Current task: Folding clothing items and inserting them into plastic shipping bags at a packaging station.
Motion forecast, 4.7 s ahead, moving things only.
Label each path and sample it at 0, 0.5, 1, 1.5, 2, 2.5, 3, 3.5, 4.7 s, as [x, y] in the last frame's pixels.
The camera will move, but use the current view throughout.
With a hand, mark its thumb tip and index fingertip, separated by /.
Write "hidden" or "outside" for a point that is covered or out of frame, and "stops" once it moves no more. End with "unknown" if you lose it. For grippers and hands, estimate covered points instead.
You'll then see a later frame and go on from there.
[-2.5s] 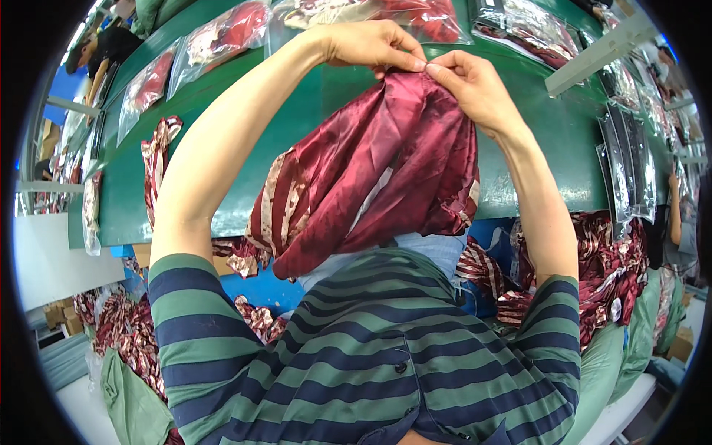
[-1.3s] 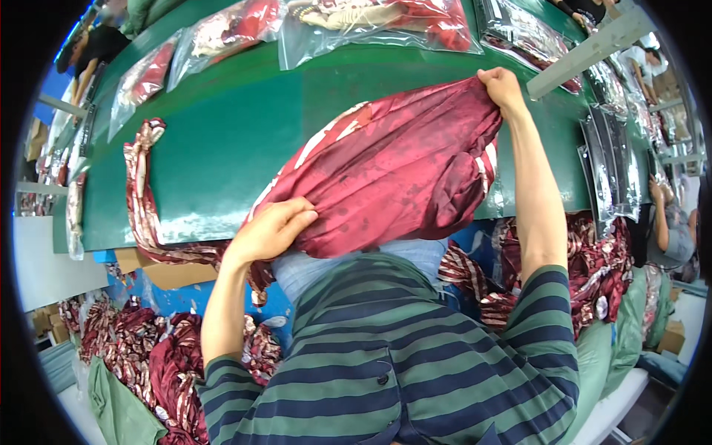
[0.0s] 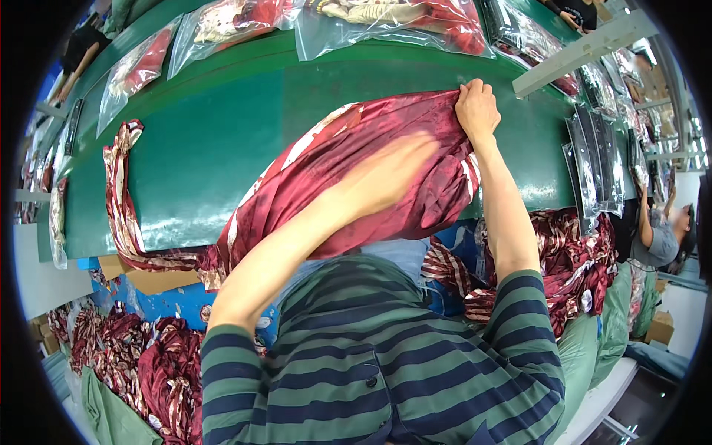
red satin costume with white stripes: [362, 167] [355, 175] [353, 194] [375, 147] [386, 172] [399, 170] [321, 207] [370, 190] [382, 177]
left hand: [421, 172]/[437, 146] [421, 149]/[429, 130] [229, 239]/[225, 227] [200, 60]/[206, 44] [235, 11]/[231, 0] [328, 144]/[317, 105] [95, 279]/[94, 265] [110, 236]/[93, 226] [182, 265]/[178, 261]
right hand: [462, 89]/[471, 90] [464, 90]/[471, 92] [493, 81]/[500, 82] [574, 101]/[581, 103] [479, 84]/[499, 62] outside [634, 75]/[628, 61] [592, 35]/[584, 22] [589, 16]/[580, 3]

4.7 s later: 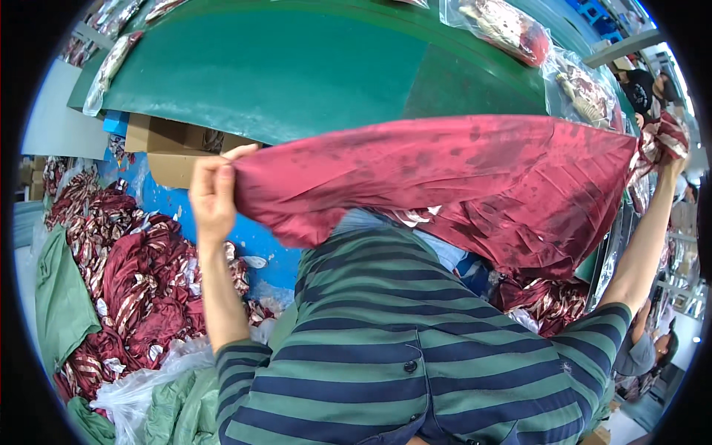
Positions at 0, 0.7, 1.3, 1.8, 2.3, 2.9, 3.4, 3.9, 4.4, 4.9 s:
red satin costume with white stripes: [467, 184] [458, 111] [439, 84] [364, 110] [360, 127] [381, 98] [465, 155] [447, 163] [474, 156] [454, 158]
left hand: [235, 169]/[232, 163] [85, 107]/[90, 101] [116, 70]/[116, 65] [184, 40]/[174, 24] [165, 65]/[151, 79] outside [353, 125]/[335, 95] [273, 92]/[267, 71] [349, 159]/[359, 142] [353, 52]/[353, 47]
right hand: [671, 138]/[668, 123] [658, 141]/[656, 134] [657, 132]/[664, 130] [572, 91]/[570, 86] [466, 125]/[454, 104] [440, 117]/[433, 93] [569, 142]/[562, 132] [545, 158]/[539, 142] [574, 188]/[568, 179] [568, 172]/[562, 167]

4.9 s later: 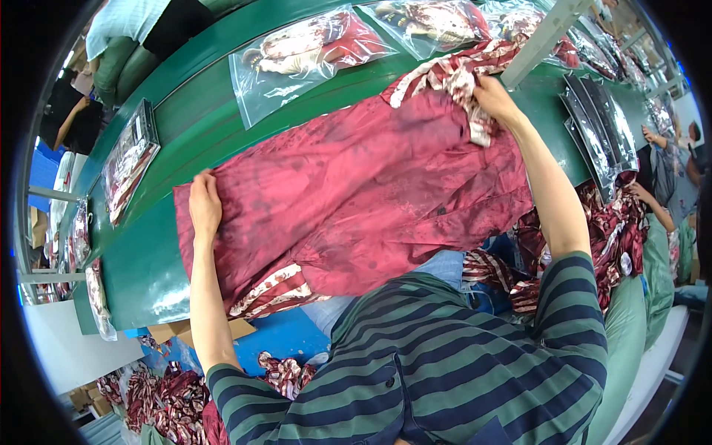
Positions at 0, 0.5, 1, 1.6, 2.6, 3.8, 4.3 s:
red satin costume with white stripes: [356, 195] [338, 199] [337, 203] [327, 207] [342, 201] [310, 221] [309, 224]
left hand: [220, 184]/[217, 179] [194, 185]/[192, 185] [194, 185]/[192, 184] [202, 182]/[198, 178] [249, 174]/[250, 152] [216, 232]/[206, 217] [174, 215]/[173, 208]
right hand: [475, 96]/[466, 96] [530, 110]/[514, 102] [464, 123]/[468, 132] [478, 103]/[489, 89] [483, 45]/[479, 51] [431, 117]/[409, 99] [411, 164]/[392, 156]

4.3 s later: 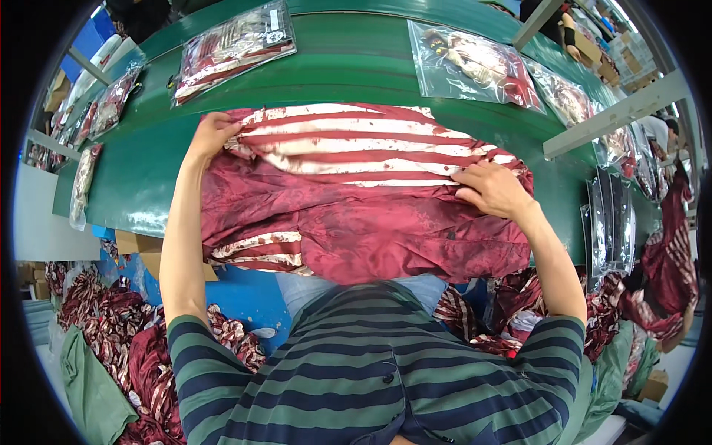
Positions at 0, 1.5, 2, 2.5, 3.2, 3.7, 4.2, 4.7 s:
red satin costume with white stripes: [362, 195] [342, 188] [343, 191] [343, 188] [349, 188] [345, 215] [355, 212] [365, 211]
left hand: [230, 125]/[232, 119] [234, 121]/[230, 126] [194, 121]/[190, 132] [216, 102]/[216, 111] [203, 126]/[210, 125] [192, 205]/[193, 214] [196, 165]/[198, 178] [193, 175]/[196, 188]
right hand: [467, 187]/[455, 173] [414, 112]/[427, 97] [439, 129]/[460, 117] [445, 108]/[465, 102] [449, 134]/[452, 130] [465, 179]/[461, 170] [496, 158]/[512, 143] [490, 172]/[489, 154]

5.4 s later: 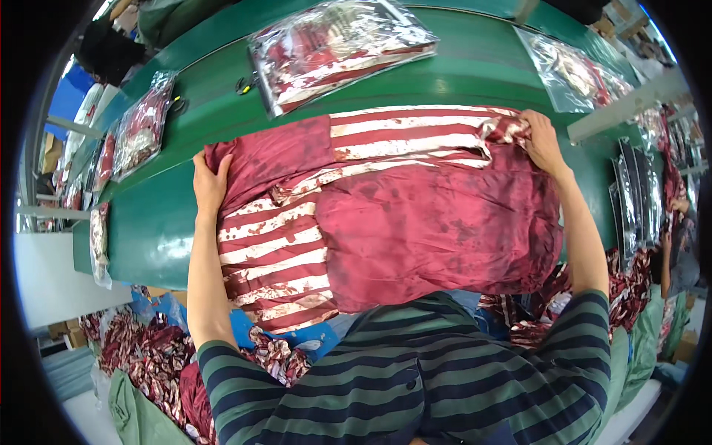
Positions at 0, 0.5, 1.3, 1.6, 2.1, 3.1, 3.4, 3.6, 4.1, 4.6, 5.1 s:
red satin costume with white stripes: [384, 211] [375, 202] [375, 202] [370, 191] [288, 247] [363, 209] [388, 210] [387, 223] [384, 224] [352, 225] [342, 221]
left hand: [219, 155]/[208, 155] [268, 174]/[266, 165] [232, 316]/[235, 309] [295, 261]/[309, 242] [181, 318]/[181, 312] [234, 252]/[237, 238] [219, 243]/[224, 229] [216, 254]/[210, 237] [237, 260]/[230, 239] [191, 244]/[204, 228] [213, 256]/[217, 240]
right hand: [526, 137]/[520, 115] [485, 80]/[488, 49] [460, 77]/[457, 58] [243, 211]/[221, 214] [208, 206]/[202, 197] [550, 159]/[511, 161] [501, 265]/[508, 226] [490, 269]/[486, 245] [578, 225]/[585, 217] [517, 226]/[510, 196] [285, 219]/[272, 198]

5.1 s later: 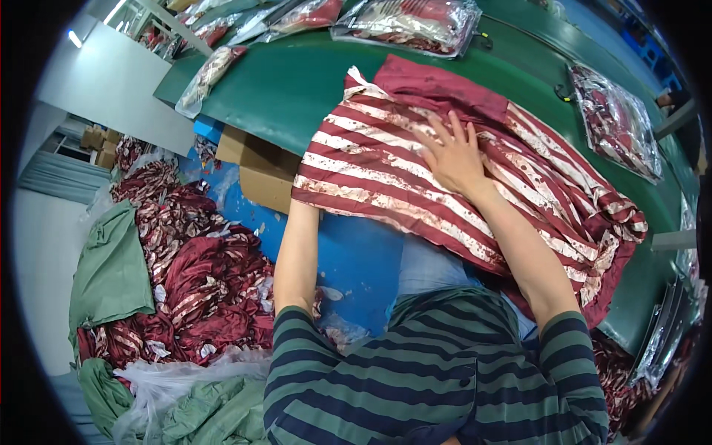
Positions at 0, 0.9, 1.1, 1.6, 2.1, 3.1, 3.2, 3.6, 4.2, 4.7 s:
red satin costume with white stripes: [467, 184] [485, 186] [503, 193] [519, 202] [514, 209] [508, 229] [505, 221] [493, 212] [514, 192] [505, 187]
left hand: [320, 145]/[331, 135] [410, 129]/[410, 107] [415, 120]/[416, 98] [415, 125]/[423, 101] [413, 124]/[423, 103] [444, 263]/[451, 255] [412, 253]/[412, 246] [400, 294]/[410, 273] [342, 248]/[345, 232] [380, 117]/[386, 105]
right hand: [423, 150]/[420, 127] [526, 174]/[530, 154] [596, 241]/[603, 236] [642, 266]/[646, 265] [611, 272]/[623, 268] [598, 326]/[598, 318] [604, 317]/[603, 307] [602, 325]/[608, 304] [605, 318]/[603, 316] [606, 267]/[605, 273]

